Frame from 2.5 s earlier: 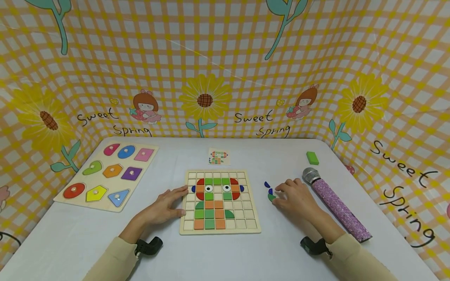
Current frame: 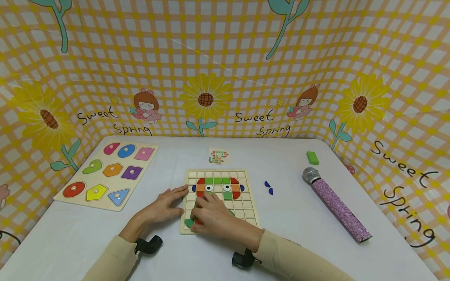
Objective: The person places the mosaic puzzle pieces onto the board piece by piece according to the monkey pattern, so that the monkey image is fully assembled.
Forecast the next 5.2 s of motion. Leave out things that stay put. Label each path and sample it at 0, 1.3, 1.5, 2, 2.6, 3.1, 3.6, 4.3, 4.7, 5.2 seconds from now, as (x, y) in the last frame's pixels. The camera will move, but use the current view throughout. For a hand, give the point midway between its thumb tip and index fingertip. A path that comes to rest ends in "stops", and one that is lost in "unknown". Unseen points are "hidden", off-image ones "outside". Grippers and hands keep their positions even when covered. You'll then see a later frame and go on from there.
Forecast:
blue semicircle mosaic piece: (271, 191) hidden hidden (272, 187) (270, 184) (265, 188) (227, 201) (193, 210) (190, 212) (187, 214)
right hand: (205, 223) (269, 198) (276, 198) (285, 191) (281, 184) (273, 189) (237, 202) (203, 211) (201, 212) (203, 216)

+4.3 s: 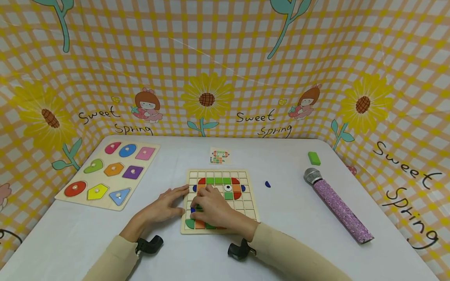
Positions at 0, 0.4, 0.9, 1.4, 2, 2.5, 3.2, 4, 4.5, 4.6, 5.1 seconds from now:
blue semicircle mosaic piece: (268, 184) (268, 184) (268, 184) (268, 184) (267, 182) (267, 181) (266, 178) (229, 199) (199, 202) (196, 202) (191, 203)
right hand: (204, 211) (202, 213) (204, 216) (225, 204) (273, 192) (281, 185) (276, 179) (239, 200) (210, 203) (207, 203) (203, 203)

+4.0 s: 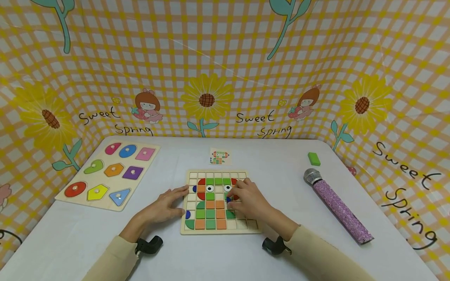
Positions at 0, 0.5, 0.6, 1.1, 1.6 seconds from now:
blue semicircle mosaic piece: (229, 200) (200, 202) (196, 202) (191, 203) (189, 205)
right hand: (239, 201) (210, 204) (207, 203) (203, 204) (205, 207)

